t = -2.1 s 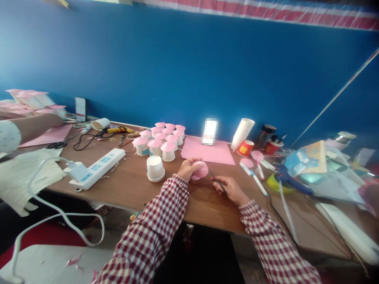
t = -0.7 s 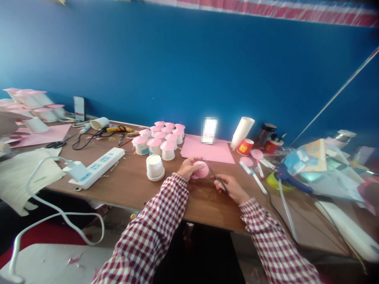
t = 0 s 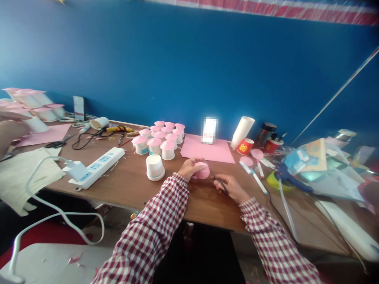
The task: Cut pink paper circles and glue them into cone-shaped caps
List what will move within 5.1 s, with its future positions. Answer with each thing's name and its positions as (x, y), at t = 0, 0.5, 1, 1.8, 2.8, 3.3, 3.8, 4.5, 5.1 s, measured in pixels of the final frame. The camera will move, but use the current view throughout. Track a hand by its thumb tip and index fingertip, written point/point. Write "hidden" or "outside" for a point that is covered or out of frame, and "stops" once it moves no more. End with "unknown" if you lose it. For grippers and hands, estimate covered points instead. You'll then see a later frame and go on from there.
black-handled scissors: (217, 178) (217, 178) (217, 178) (223, 171) (222, 178) stops
pink paper cone cap: (202, 170) (202, 170) (202, 170) (191, 165) (196, 172) stops
pink paper cone cap: (246, 161) (246, 161) (246, 161) (246, 161) (246, 159) (246, 159) (248, 149) (209, 159) (209, 171)
left hand: (206, 166)/(204, 159) (206, 166)/(203, 159) (206, 166)/(203, 159) (191, 157)/(190, 155) (193, 162)/(192, 162) (194, 163)/(194, 164) (202, 164)/(203, 164) (205, 164)/(203, 164) (210, 172)/(207, 169)
right hand: (214, 182)/(210, 179) (214, 182)/(210, 179) (214, 182)/(210, 179) (221, 177)/(225, 174) (237, 162)/(236, 161) (244, 158)/(246, 158) (245, 151)/(245, 150) (212, 165)/(216, 152) (216, 165)/(215, 156)

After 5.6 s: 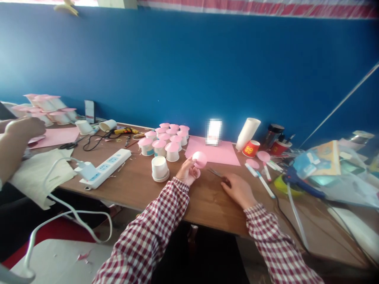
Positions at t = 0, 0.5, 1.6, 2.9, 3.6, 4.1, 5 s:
black-handled scissors: (221, 177) (224, 179) (222, 165) (216, 176) stops
pink paper cone cap: (200, 159) (197, 162) (196, 161) (202, 166) stops
left hand: (196, 159)/(196, 156) (196, 159)/(195, 158) (197, 159)/(196, 158) (202, 162)/(200, 158) stops
right hand: (223, 183)/(222, 178) (225, 180)/(228, 176) (219, 172)/(217, 165) (214, 181)/(210, 179) stops

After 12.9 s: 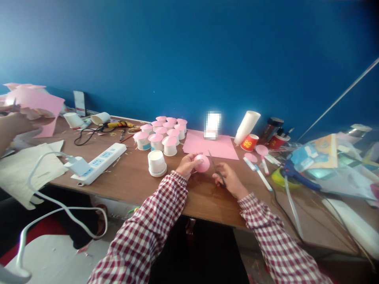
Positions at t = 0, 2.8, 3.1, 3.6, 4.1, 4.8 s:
black-handled scissors: (216, 169) (220, 177) (220, 177) (220, 177) (220, 177) (218, 172)
pink paper cone cap: (202, 163) hidden (187, 165) hidden hidden hidden
pink paper cone cap: (262, 150) (261, 147) (230, 146) (211, 169) (206, 164) (199, 159)
left hand: (204, 159)/(202, 153) (204, 164)/(207, 161) (211, 166)/(210, 161) (205, 159)/(204, 155) (204, 162)/(204, 156) (198, 157)/(198, 154)
right hand: (213, 175)/(215, 170) (260, 145)/(262, 148) (235, 147)/(236, 148) (215, 163)/(211, 158) (217, 165)/(217, 165) (221, 178)/(220, 172)

